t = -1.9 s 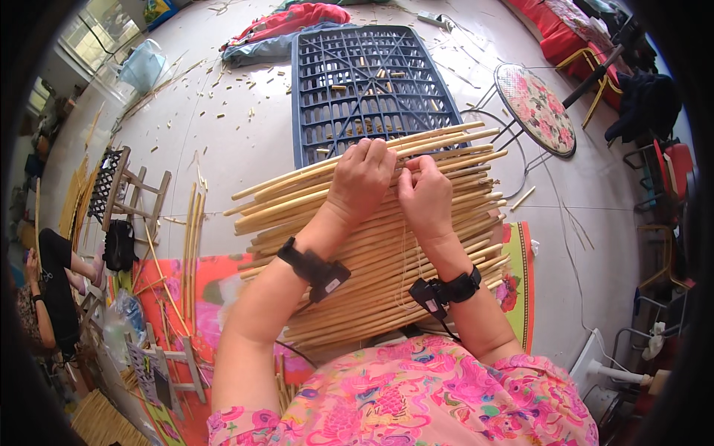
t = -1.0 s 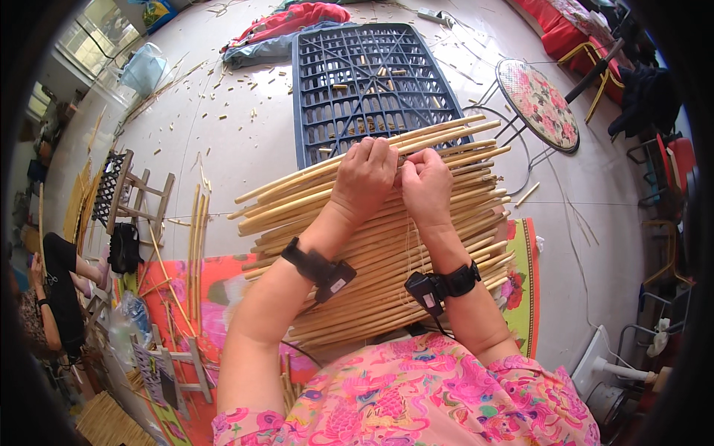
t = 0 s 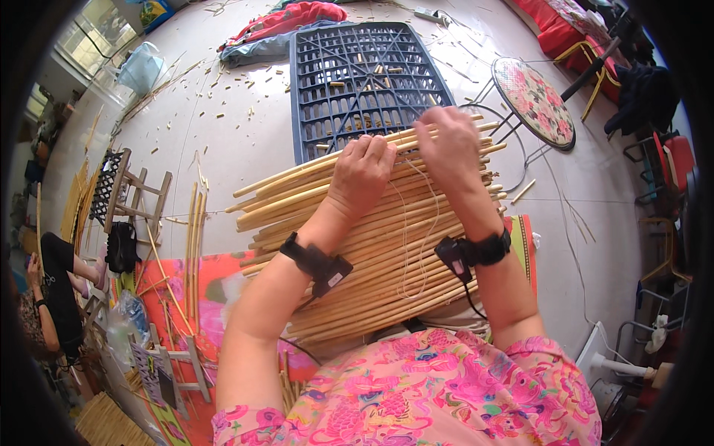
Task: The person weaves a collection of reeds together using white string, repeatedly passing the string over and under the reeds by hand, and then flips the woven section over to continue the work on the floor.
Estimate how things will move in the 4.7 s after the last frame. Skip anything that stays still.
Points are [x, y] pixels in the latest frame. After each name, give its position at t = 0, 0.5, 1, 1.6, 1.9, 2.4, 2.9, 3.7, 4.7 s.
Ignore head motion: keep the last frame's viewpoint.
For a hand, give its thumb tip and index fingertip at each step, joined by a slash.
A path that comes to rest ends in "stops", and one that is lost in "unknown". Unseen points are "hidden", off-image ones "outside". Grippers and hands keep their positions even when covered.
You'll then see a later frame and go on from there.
white string: [433, 217] [432, 219] [428, 224] [431, 223] [427, 222] [425, 223] [424, 221] [427, 222] [425, 235]
left hand: [392, 155]/[390, 155] [388, 156]/[389, 154] [387, 153]/[385, 154] [387, 160]/[387, 156] [388, 159]/[391, 152] [390, 163]/[390, 152] [386, 166]/[386, 162] [389, 167]/[390, 161] [385, 161]/[374, 164]
right hand: [423, 116]/[434, 116] [393, 133]/[401, 136] [391, 139]/[402, 141] [396, 141]/[407, 143] [390, 126]/[397, 127] [394, 137]/[406, 139] [387, 98]/[409, 108] [398, 49]/[409, 58] [391, 141]/[401, 143]

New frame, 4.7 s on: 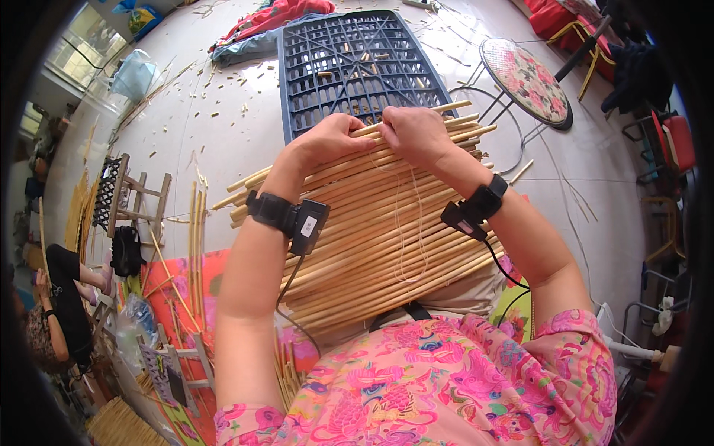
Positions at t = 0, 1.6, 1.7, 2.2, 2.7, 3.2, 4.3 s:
woven reed mat: [366, 214] [374, 218] [376, 220] [376, 222] [379, 220] [375, 217] [370, 217]
white string: [421, 217] hidden hidden [473, 263] [418, 227] [413, 220] [425, 201]
left hand: [376, 145]/[366, 149] [368, 137]/[368, 139] [371, 136]/[370, 138] [367, 128]/[362, 130] [371, 128]/[367, 134] [372, 134]/[368, 138] [366, 127]/[364, 130]

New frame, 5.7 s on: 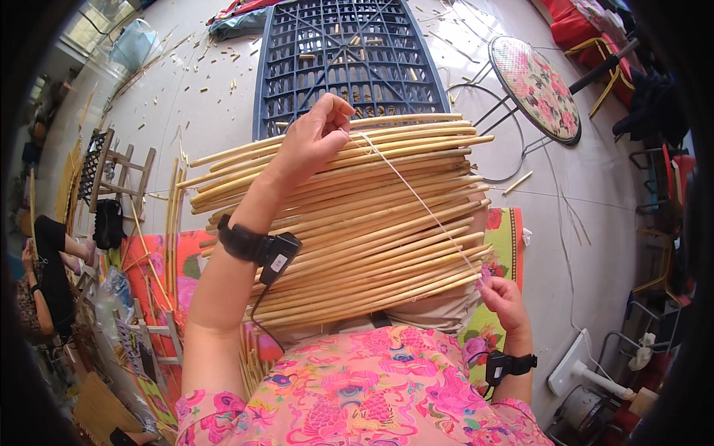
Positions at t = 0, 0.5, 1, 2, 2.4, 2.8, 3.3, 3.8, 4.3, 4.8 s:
white string: [422, 203] [461, 202] [486, 199] [497, 267] [390, 275] [369, 249] [394, 208] [403, 204] [406, 200] [405, 199]
left hand: [347, 128]/[348, 120] [360, 145]/[356, 125] [359, 138]/[356, 134] [371, 130]/[362, 131] [353, 119]/[346, 122] [351, 120]/[347, 121] [354, 120]/[344, 121] [351, 122]/[344, 123] [347, 120]/[343, 119] [341, 113]/[335, 119]
right hand: [480, 290]/[483, 298] [557, 282]/[550, 298] [596, 282]/[583, 299] unknown

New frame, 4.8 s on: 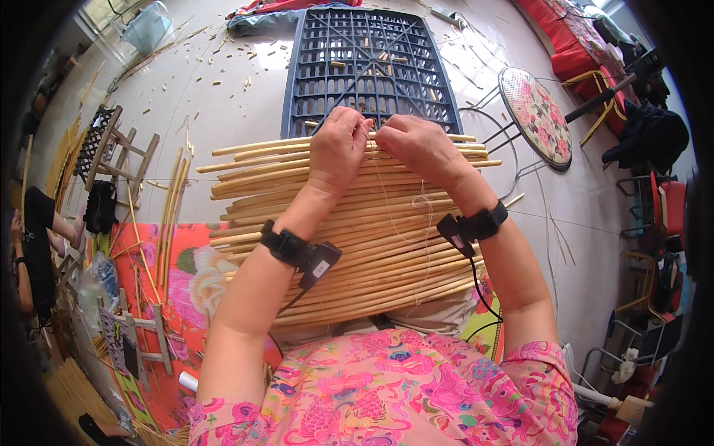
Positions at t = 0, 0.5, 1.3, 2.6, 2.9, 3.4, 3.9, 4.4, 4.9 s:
woven reed mat: [351, 227] [352, 227] [358, 222] [356, 229] [355, 228] [358, 228] [357, 224] [363, 223] [374, 227]
white string: [418, 206] [409, 177] [430, 218] hidden [506, 275] [429, 275] [421, 239] [420, 236] [432, 254]
left hand: [368, 121]/[361, 126] [362, 120]/[357, 126] [379, 141]/[381, 126] [397, 154]/[383, 142] [397, 150]/[388, 121] [373, 126]/[370, 125] [348, 129]/[340, 124] [368, 143]/[357, 135] [382, 152]/[374, 158]
right hand: [391, 146]/[385, 139] [457, 196]/[457, 199] [490, 296]/[487, 300] unknown

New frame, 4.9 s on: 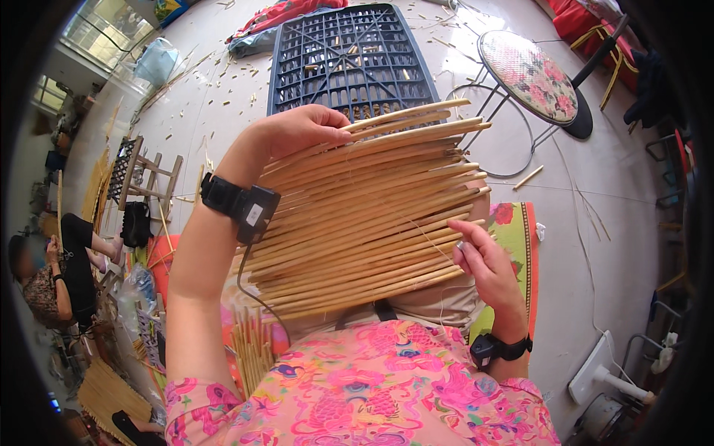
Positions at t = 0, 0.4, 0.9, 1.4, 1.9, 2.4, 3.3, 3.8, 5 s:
woven reed mat: [359, 212] [360, 235] [374, 218] [370, 222] [367, 234] stops
white string: [424, 234] [414, 216] [447, 250] [483, 239] [390, 216] [390, 212] [387, 209] [387, 210] [380, 208]
left hand: [353, 138]/[352, 146] [364, 185]/[367, 192] [358, 158]/[356, 167] [353, 163]/[352, 169] [369, 191]/[365, 196] [373, 196]/[373, 192] [371, 192]/[370, 189] [372, 193]/[367, 188] [370, 194]/[362, 191]
right hand: [463, 246]/[453, 222] [427, 232]/[428, 228] [588, 259]/[587, 254] [645, 338]/[641, 344] [404, 234]/[405, 234] [398, 224]/[400, 229] [396, 225]/[394, 223] [394, 226]/[392, 226] [385, 219]/[384, 220]

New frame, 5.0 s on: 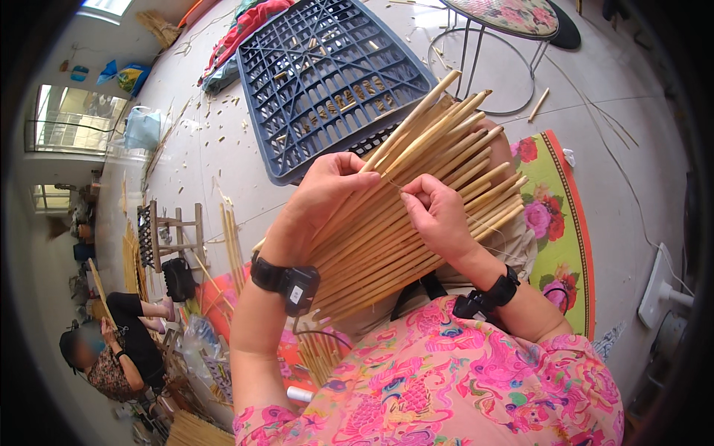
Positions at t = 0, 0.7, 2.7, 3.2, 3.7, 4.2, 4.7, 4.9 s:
woven reed mat: [390, 214] [389, 215] [387, 218] [383, 221] [381, 229] stops
white string: [396, 187] [396, 185] [432, 207] [451, 199] [459, 210] [443, 210] [425, 207] [418, 211]
left hand: [380, 178]/[371, 177] [382, 180]/[371, 178] [385, 182]/[376, 173] [381, 181]/[374, 167] [386, 197]/[388, 189] [391, 202]/[386, 198] [392, 195]/[385, 193] [393, 196]/[385, 195]
right hand: [404, 197]/[405, 199] [403, 193]/[403, 198] [448, 219]/[451, 223] [436, 142]/[435, 139] [438, 135]/[440, 134] [445, 119]/[445, 117] [428, 213]/[428, 213] [427, 218]/[428, 219]

